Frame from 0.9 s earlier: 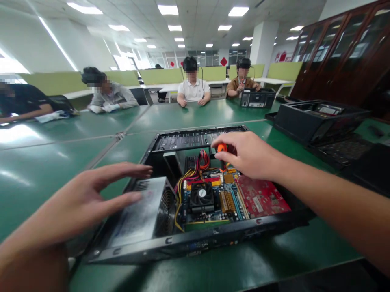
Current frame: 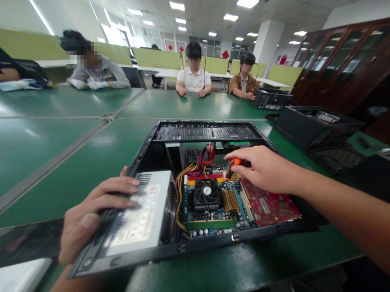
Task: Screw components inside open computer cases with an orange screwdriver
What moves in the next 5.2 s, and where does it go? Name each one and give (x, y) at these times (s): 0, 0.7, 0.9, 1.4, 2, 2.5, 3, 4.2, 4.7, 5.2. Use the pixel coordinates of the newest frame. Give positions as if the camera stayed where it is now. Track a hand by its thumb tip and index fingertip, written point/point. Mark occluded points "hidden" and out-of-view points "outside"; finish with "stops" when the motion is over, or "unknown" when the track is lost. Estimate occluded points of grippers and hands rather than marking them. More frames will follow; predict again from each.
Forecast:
orange screwdriver: (233, 166) (230, 184) (232, 163) (189, 187) (188, 173) outside hidden hidden outside outside
computer case with silver power supply: (201, 195) (201, 195) (201, 195) (201, 195) (201, 195) (201, 195) (204, 196) hidden (31, 156) hidden
black computer case with yellow-labelled power supply: (373, 187) (373, 187) (373, 187) (373, 187) (373, 187) (373, 187) (373, 187) (373, 187) (304, 190) (269, 188)
square black CPU cooler fan: (207, 193) (207, 193) (207, 193) (207, 193) (207, 193) (205, 201) (196, 177) hidden hidden hidden
left hand: (97, 213)/(132, 207) (100, 216)/(133, 209) (98, 219)/(131, 212) (96, 225)/(131, 216) (99, 223)/(133, 214) (213, 215)/(211, 183) (187, 186)/(195, 166) unknown
right hand: (232, 168)/(222, 162) (230, 187)/(220, 179) (226, 169)/(222, 168) (183, 193)/(183, 190) (182, 177)/(183, 177) outside unknown

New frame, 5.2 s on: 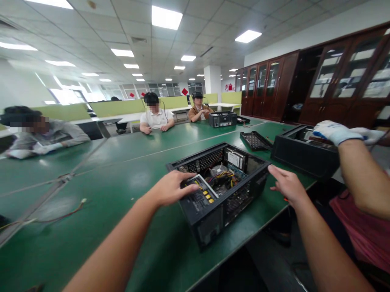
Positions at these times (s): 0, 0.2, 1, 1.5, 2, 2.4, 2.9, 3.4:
orange screwdriver: (286, 198) (249, 203) (253, 208) (250, 215) (250, 215) (250, 215) (253, 217) (253, 217)
black computer case with yellow-labelled power supply: (218, 188) (169, 211) (151, 217) (155, 219) stops
round CPU fan with yellow label: (218, 171) (218, 171) (218, 171) (161, 190) (159, 180) (152, 185) (157, 202) (160, 211)
left hand: (199, 187)/(197, 176) (144, 192)/(148, 191) (180, 171)/(173, 186) (172, 189)/(170, 198) (161, 206)/(173, 181) (132, 219)/(161, 198) (139, 230)/(172, 212) (149, 230)/(171, 218)
right hand: (268, 168)/(267, 165) (232, 196)/(233, 181) (238, 196)/(234, 190) (236, 203)/(231, 199) (239, 204)/(232, 203) (239, 205)/(230, 205) (243, 206)/(234, 206) (244, 207)/(235, 207)

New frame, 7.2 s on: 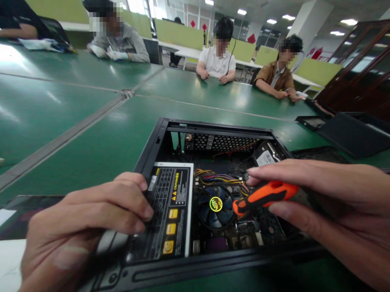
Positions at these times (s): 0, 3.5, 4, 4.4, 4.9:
orange screwdriver: (262, 197) hidden hidden outside outside
black computer case with red card and blue fan: hidden (316, 187) (316, 187) (326, 192) (298, 193)

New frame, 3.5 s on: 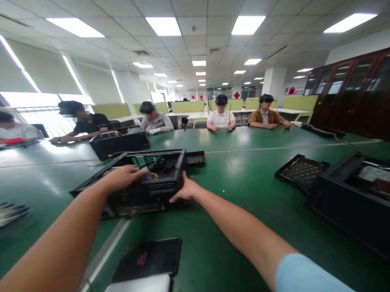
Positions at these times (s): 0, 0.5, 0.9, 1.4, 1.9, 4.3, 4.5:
orange screwdriver: hidden hidden outside outside outside (276, 171) (275, 172)
black computer case with red card and blue fan: (356, 199) (356, 199) (366, 200) (333, 202) (264, 209) stops
round CPU fan with blue label: hidden hidden hidden (360, 188) (265, 190) (264, 214) (264, 214)

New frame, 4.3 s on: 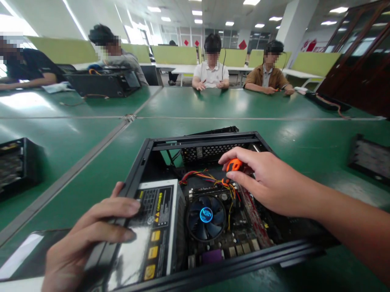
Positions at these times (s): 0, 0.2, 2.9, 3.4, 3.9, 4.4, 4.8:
orange screwdriver: (233, 166) (232, 167) (244, 211) (240, 218) (200, 219) (195, 224) (196, 225)
right hand: (230, 174)/(220, 167) (229, 176)/(218, 167) (246, 220)/(228, 211) (234, 234)/(224, 216) (208, 230)/(184, 226) (197, 236)/(175, 232) (198, 240)/(177, 231)

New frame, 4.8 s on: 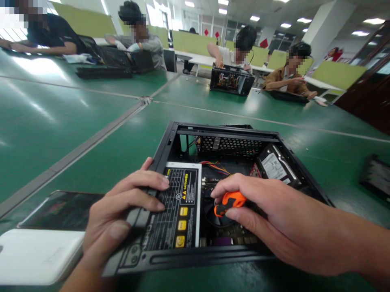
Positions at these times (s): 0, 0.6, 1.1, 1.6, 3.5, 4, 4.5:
orange screwdriver: (229, 203) (232, 177) (220, 164) (220, 168) (249, 199) (194, 191) (151, 184)
black computer case with red card and blue fan: (219, 199) (219, 199) (219, 199) (219, 199) (182, 164) (67, 130) outside
left hand: (128, 229)/(159, 213) (130, 228)/(159, 214) (129, 229)/(157, 214) (124, 232)/(154, 216) (181, 163)/(182, 157) (72, 126)/(71, 119) (83, 56)/(80, 65)
right hand: (231, 216)/(211, 205) (232, 185)/(214, 172) (220, 170)/(208, 160) (221, 172)/(209, 161) (226, 174)/(237, 145) unknown

